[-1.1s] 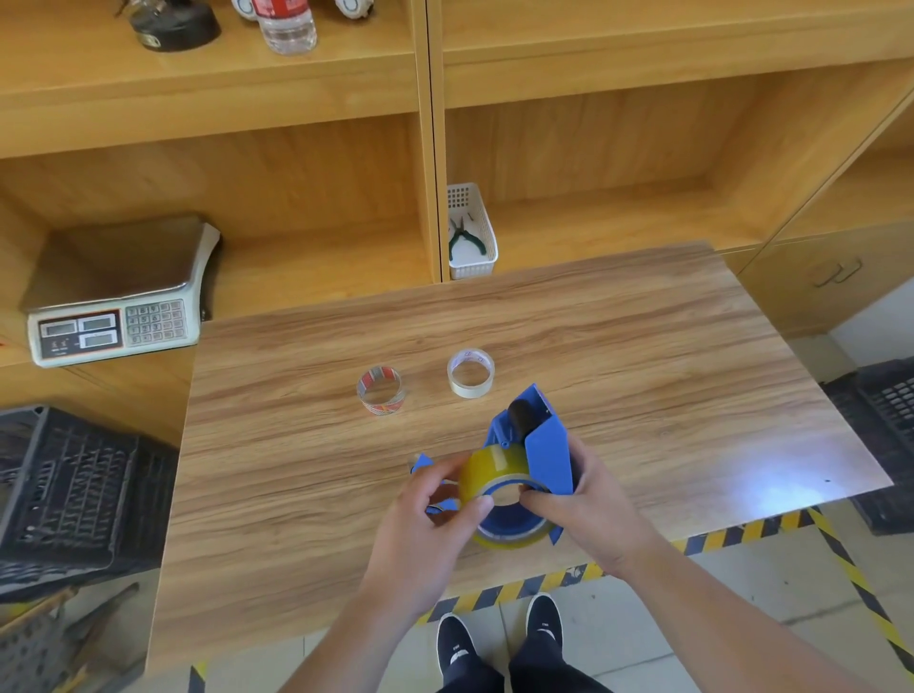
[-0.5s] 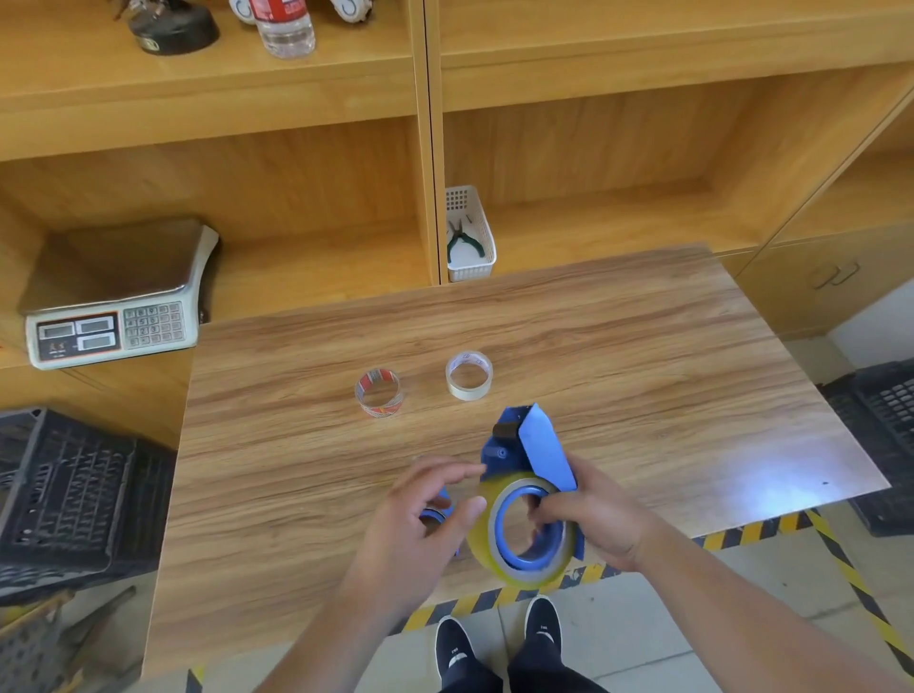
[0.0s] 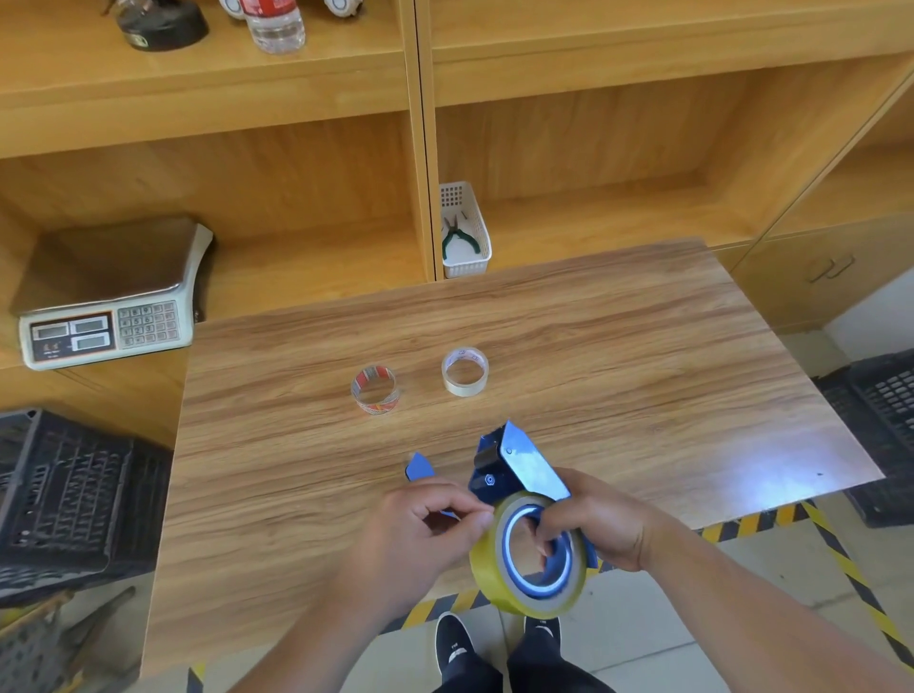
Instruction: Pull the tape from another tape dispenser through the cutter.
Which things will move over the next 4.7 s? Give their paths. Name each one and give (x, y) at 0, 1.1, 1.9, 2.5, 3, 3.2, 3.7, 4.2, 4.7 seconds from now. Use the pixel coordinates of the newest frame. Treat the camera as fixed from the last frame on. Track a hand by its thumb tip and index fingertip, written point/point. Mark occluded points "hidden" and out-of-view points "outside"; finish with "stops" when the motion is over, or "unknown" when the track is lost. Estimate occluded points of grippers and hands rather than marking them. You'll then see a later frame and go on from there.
blue tape dispenser with yellow tape roll: (526, 524) (534, 554) (515, 568) (524, 601) (527, 610) (526, 588) (516, 587) (526, 604) (530, 615)
left hand: (484, 515)/(491, 521) (481, 549)/(481, 549) (465, 550)/(474, 559) (488, 521)/(496, 531) (494, 511)/(498, 516) (483, 498)/(488, 500) (450, 495)/(451, 506) (428, 492)/(429, 501) (467, 510)/(469, 517)
right hand: (548, 544)/(528, 529) (548, 560)/(534, 560) (528, 582)/(515, 582) (537, 612)/(528, 617) (531, 623)/(497, 610) (532, 614)/(495, 597) (536, 607)/(529, 590) (551, 627)/(537, 608) (560, 642)/(524, 624)

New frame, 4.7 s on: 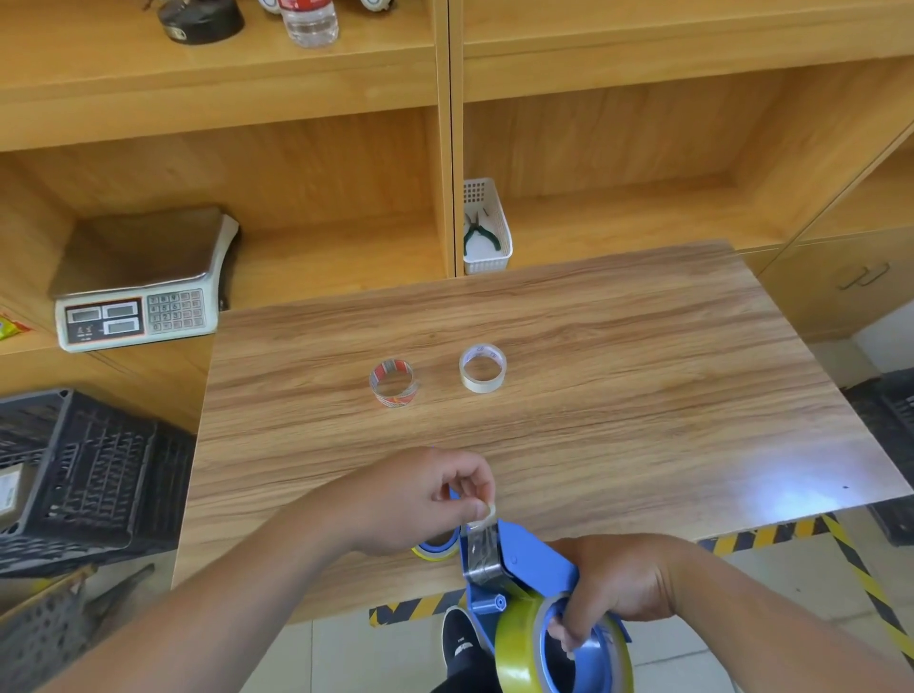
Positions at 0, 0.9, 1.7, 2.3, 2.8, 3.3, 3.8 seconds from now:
blue tape dispenser with yellow tape roll: (547, 612) (530, 566) (534, 527) (542, 487) (536, 493) (537, 493) (550, 493)
left hand: (486, 505)/(489, 511) (507, 493)/(518, 491) (522, 420)/(518, 438) (525, 515)/(510, 495) (521, 519)/(515, 505) (522, 517)/(509, 501) (506, 513)/(493, 484)
right hand: (575, 640)/(541, 620) (543, 575)/(505, 517) (548, 532)/(535, 497) (555, 497)/(552, 481) (551, 499)/(547, 488) (549, 498)/(556, 462) (561, 467)/(573, 418)

